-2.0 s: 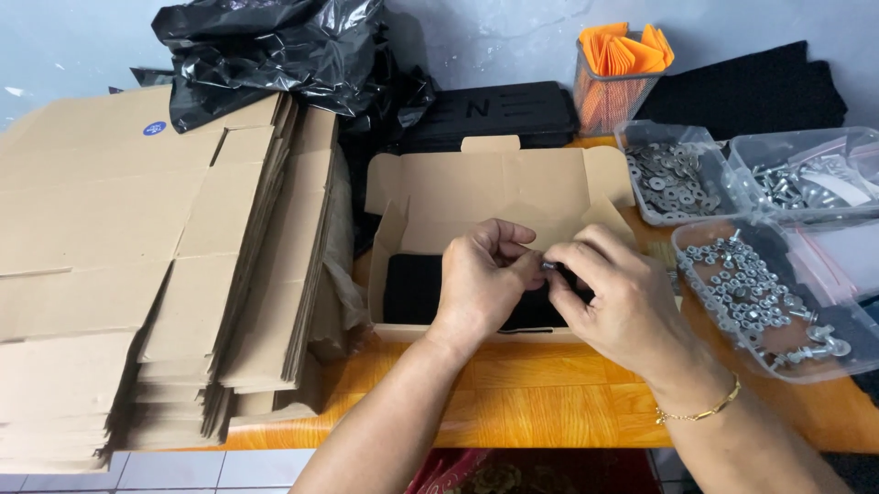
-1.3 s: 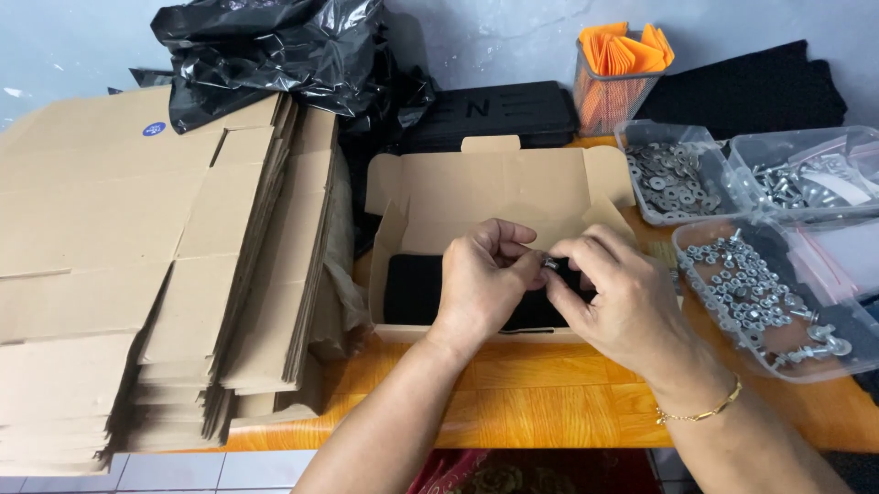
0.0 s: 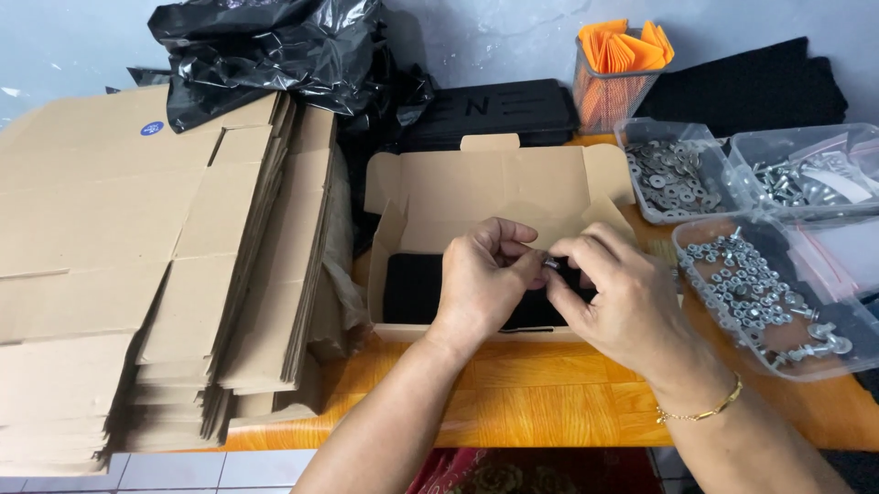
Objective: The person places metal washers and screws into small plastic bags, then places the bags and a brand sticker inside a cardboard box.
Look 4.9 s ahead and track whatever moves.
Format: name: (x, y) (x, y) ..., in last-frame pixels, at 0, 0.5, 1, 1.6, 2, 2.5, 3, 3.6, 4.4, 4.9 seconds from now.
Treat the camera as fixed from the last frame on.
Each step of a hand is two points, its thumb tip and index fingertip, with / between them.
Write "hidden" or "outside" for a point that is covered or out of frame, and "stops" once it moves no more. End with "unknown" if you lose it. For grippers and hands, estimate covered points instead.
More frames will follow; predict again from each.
left hand: (534, 257)/(536, 241) (534, 256)/(534, 242) (536, 256)/(536, 243) (539, 258)/(539, 244) (539, 259)/(539, 243) (537, 258)/(539, 242) (534, 256)/(539, 240) (543, 238)/(557, 259) stops
right hand: (546, 267)/(549, 254) (546, 269)/(548, 255) (551, 267)/(548, 260) (549, 266)/(553, 259) (549, 267)/(553, 259) (549, 265)/(555, 260) (549, 265)/(550, 257) (558, 255)/(552, 250) stops

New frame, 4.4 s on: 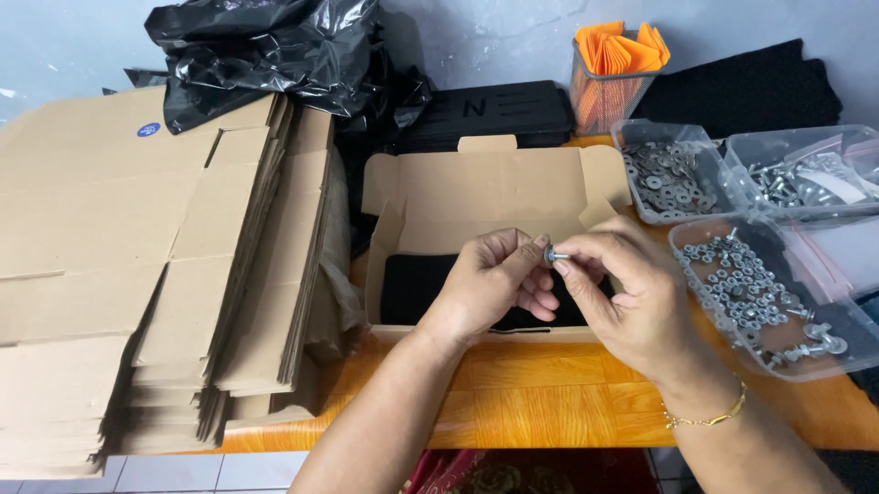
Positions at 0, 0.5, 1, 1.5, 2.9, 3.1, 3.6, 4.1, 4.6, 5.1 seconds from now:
metal screw with washer and nut: (554, 255) (555, 255) (557, 255) (577, 252) hidden hidden (536, 295) stops
left hand: (543, 239)/(553, 268) (543, 239)/(551, 264) (545, 241)/(554, 265) (520, 231)/(515, 224) (527, 298)/(528, 285) (533, 295)/(525, 279) (531, 248)/(523, 232) (530, 246)/(527, 233) (534, 251)/(529, 239) (536, 255)/(531, 242)
right hand: (559, 255)/(554, 250) (559, 255)/(555, 250) (559, 257)/(557, 253) (570, 251)/(580, 250) (549, 289)/(540, 274) (552, 269)/(544, 253) (582, 238)/(577, 233) (689, 243)/(692, 221) (820, 252)/(840, 257) (775, 249)/(832, 270)

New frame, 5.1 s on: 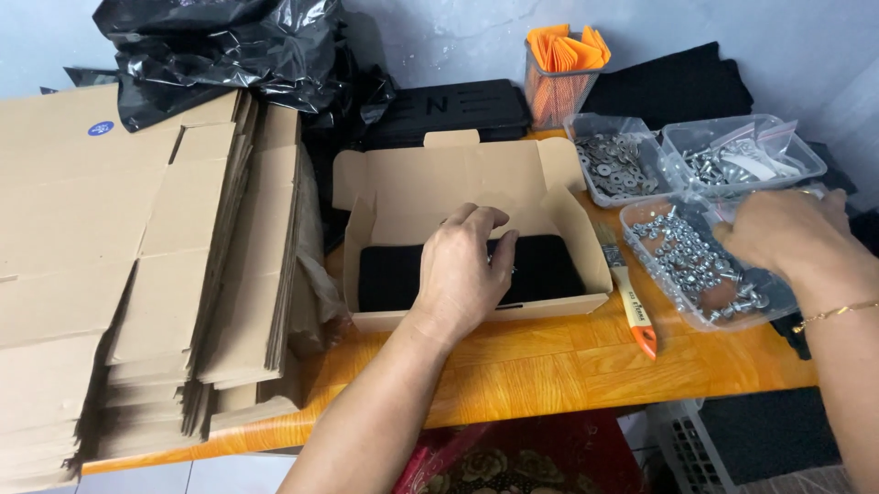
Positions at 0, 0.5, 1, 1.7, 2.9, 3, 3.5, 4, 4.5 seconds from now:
small clear zip bag: hidden (733, 224) (722, 191) (501, 212) (498, 200) (497, 201) (492, 208) (486, 209) (472, 206)
left hand: (509, 233)/(503, 222) (509, 237)/(501, 225) (529, 226)/(514, 213) (490, 220)/(492, 213) (499, 219)/(503, 228) (506, 223)/(506, 232) (519, 228)/(519, 235) (508, 234)/(519, 230) (510, 242)/(502, 248)
right hand: (711, 222)/(758, 237) (739, 207)/(749, 219) (749, 196)/(748, 134) (524, 197)/(514, 189) (507, 235)/(511, 221) (507, 239)/(509, 225) (506, 243)/(514, 240) (519, 232)/(518, 237) (524, 231)/(515, 237)

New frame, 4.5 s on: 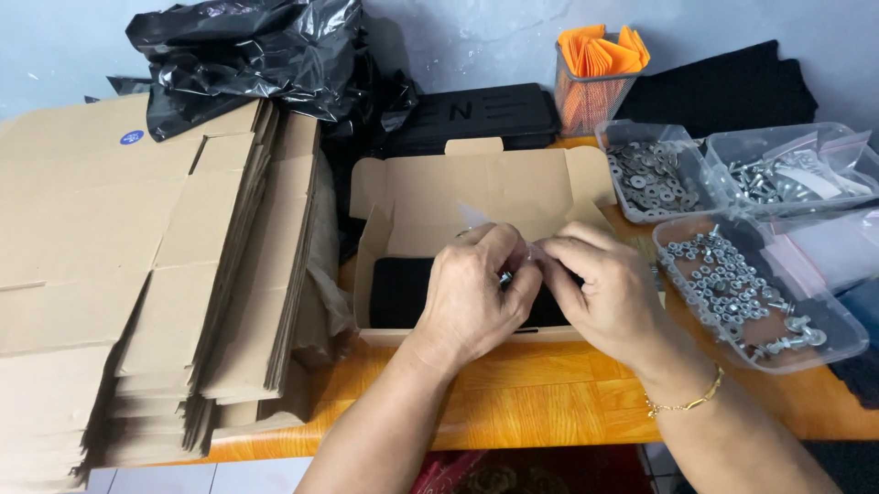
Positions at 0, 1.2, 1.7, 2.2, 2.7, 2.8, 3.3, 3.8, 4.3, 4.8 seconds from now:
metal screw with washer and nut: (504, 279) (504, 279) (504, 279) (504, 279) (504, 279) (504, 279) (504, 279) (522, 266) (541, 253) hidden
small clear zip bag: (488, 224) (529, 265) (532, 247) (535, 256) (487, 227) (488, 227) (498, 231) (501, 234) (500, 233) (512, 243)
left hand: (526, 262)/(518, 269) (538, 288)/(532, 224) (533, 281)/(524, 243) (537, 280)/(524, 256) (489, 255)/(474, 224) (489, 253)/(474, 225) (495, 259)/(481, 231) (493, 259)/(480, 236) (489, 259)/(481, 239) (507, 270)/(496, 246)
right hand: (543, 251)/(532, 257) (533, 265)/(531, 266) (530, 269)/(520, 267) (536, 270)/(518, 263) (544, 280)/(538, 266) (542, 286)/(526, 270) (527, 298)/(513, 278) (510, 297)/(503, 285) (539, 265)/(531, 255) (535, 231)/(519, 226)

